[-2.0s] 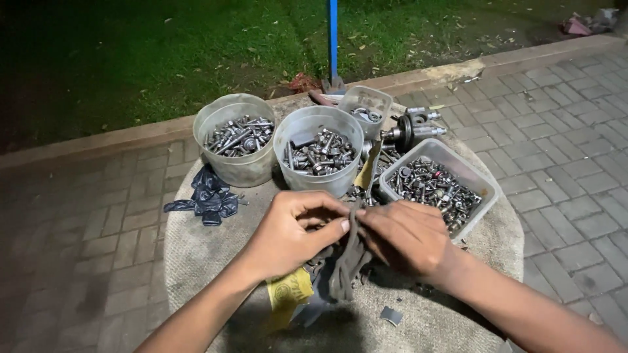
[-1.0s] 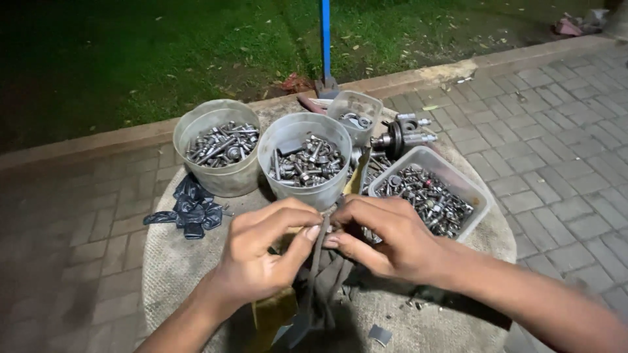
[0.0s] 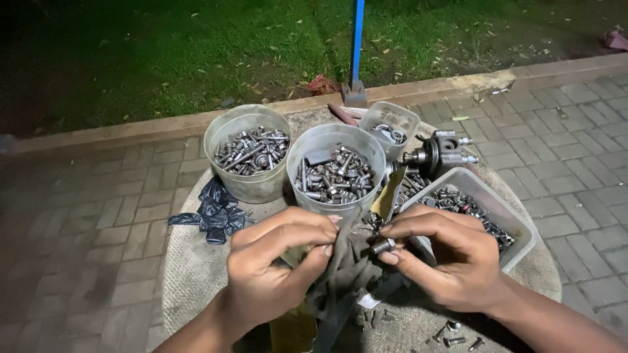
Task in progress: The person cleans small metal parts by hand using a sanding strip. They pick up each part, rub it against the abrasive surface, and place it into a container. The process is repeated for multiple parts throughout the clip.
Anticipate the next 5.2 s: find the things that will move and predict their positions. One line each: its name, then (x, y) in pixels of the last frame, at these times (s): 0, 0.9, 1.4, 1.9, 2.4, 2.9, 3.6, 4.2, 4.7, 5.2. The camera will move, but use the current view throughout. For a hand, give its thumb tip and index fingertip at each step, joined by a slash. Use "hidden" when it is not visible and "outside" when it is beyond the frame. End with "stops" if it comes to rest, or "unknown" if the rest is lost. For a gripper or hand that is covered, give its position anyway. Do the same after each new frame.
grey cloth rag: (345, 267) (270, 253) (299, 251) (305, 259) (312, 267) (318, 275) stops
short steel bolt: (383, 246) (422, 205) (440, 186) (480, 154) hidden hidden hidden hidden hidden hidden
left hand: (328, 244)/(330, 241) (234, 213)/(244, 219) (271, 214)/(292, 211) (350, 229)/(357, 230) (423, 218)/(423, 213) (444, 206)/(437, 207) (442, 197)/(442, 205) (444, 193)/(449, 196) (445, 209)/(449, 207) (498, 179)/(498, 171)
right hand: (382, 252)/(385, 233) (407, 225)/(416, 234) (441, 194)/(432, 187) (472, 156)/(466, 155) (510, 152)/(514, 163) (487, 199)/(485, 203) (468, 207)/(466, 208) (482, 175)/(477, 169) (481, 194)/(472, 198) (499, 152)/(494, 152)

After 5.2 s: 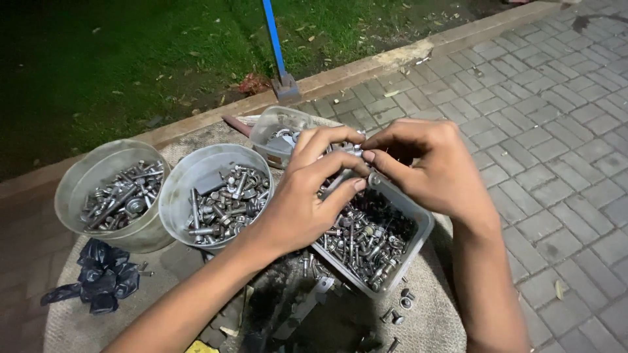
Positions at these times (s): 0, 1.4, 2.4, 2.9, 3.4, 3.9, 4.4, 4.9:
small flanged steel bolt: (357, 152) hidden hidden hidden hidden hidden (195, 299) (177, 315)
left hand: (365, 184)/(363, 176) (325, 251)/(347, 234) (206, 311)/(206, 291) (202, 319)/(202, 298) (205, 317)/(206, 297) (178, 289)/(177, 264) (188, 314)/(182, 288) (176, 320)/(169, 305)
right hand: (364, 154)/(361, 153) (332, 178)/(335, 183) (296, 340)/(296, 338) (292, 341)/(280, 339) (290, 343)/(291, 348) (220, 310)/(235, 331) (219, 272)/(214, 267) (230, 280)/(239, 257)

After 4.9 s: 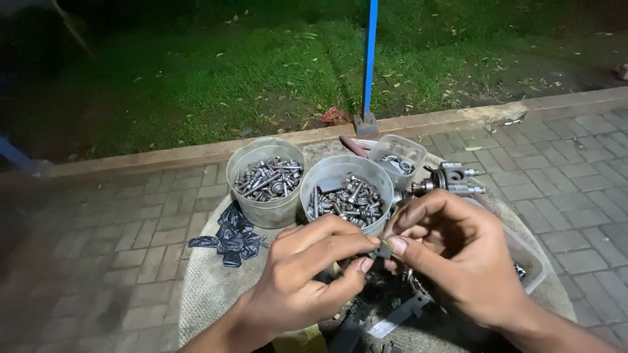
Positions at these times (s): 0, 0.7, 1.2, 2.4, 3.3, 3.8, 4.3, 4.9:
small flanged steel bolt: (373, 252) (373, 252) (373, 252) (368, 243) (378, 244) (383, 253) (383, 256) (387, 265)
small grey sandpaper piece: (385, 249) (384, 249) (381, 245) (381, 232) (391, 232) (392, 255) (393, 257) (396, 268)
left hand: (366, 257)/(373, 241) (363, 249)/(376, 239) (366, 252)/(367, 239) (359, 249)/(371, 237) (372, 247)/(377, 238) (376, 251)/(380, 246) (372, 256)/(377, 250) (374, 266)/(382, 262)
right hand: (392, 246)/(402, 231) (390, 260)/(384, 243) (387, 255)/(390, 253) (389, 236)/(387, 232) (397, 237)/(397, 235) (398, 252)/(402, 252) (398, 257)/(403, 261) (405, 260)/(412, 265)

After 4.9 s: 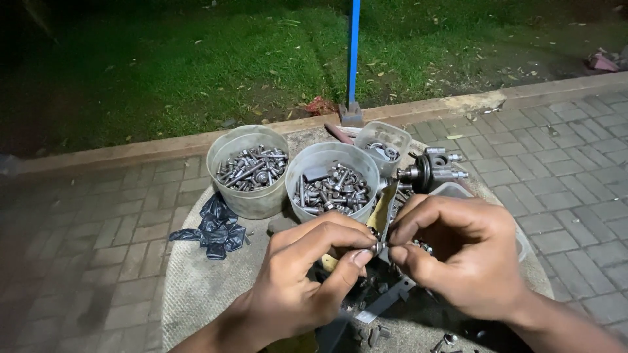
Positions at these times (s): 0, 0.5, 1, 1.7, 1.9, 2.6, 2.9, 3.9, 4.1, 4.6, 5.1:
small flanged steel bolt: (376, 248) (376, 250) (368, 247) (366, 238) (365, 237) (370, 238) (371, 238) (372, 242) (373, 242) (374, 248) (375, 248)
small grey sandpaper piece: (385, 252) (382, 254) (386, 232) (376, 234) (374, 234) (377, 239) (377, 240) (375, 247) (378, 246) stops
left hand: (362, 250)/(370, 246) (364, 252)/(369, 248) (358, 249)/(363, 241) (352, 243)/(364, 233) (352, 242)/(365, 232) (359, 243)/(367, 234) (356, 242)/(367, 234) (356, 242)/(368, 237) (357, 248)/(370, 238) (360, 251)/(374, 242) (360, 252)/(373, 249)
right hand: (393, 243)/(400, 248) (386, 248)/(396, 252) (398, 230)/(389, 223) (379, 239)/(379, 231) (379, 239)/(384, 237) (376, 241)/(388, 244) (377, 239)/(388, 243) (378, 250)/(390, 257) (387, 247)/(390, 251) (385, 246)/(399, 249) (384, 247)/(401, 252)

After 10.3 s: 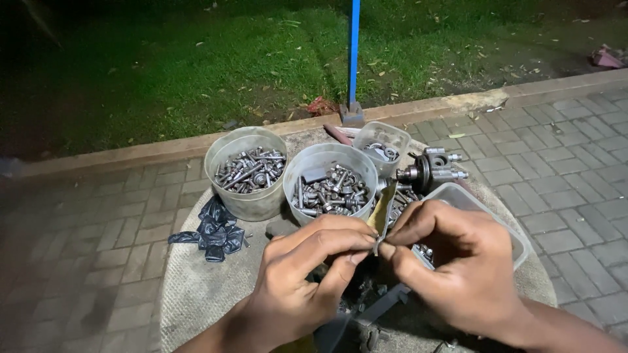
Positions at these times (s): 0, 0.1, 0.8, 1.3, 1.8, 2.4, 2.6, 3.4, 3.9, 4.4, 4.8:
small grey sandpaper piece: (377, 247) (375, 252) (377, 248) (379, 255) (382, 255) (374, 254) (374, 252) (375, 263) (374, 264) (373, 267) (382, 271)
right hand: (382, 246)/(398, 251) (378, 254)/(391, 259) (386, 249)/(398, 254) (384, 253)/(398, 256) (388, 252)/(407, 254) (381, 254)/(391, 253) (381, 252)/(388, 253) (379, 262)/(388, 260) (378, 261)/(389, 264) (375, 263)/(386, 268) (387, 269)/(400, 270)

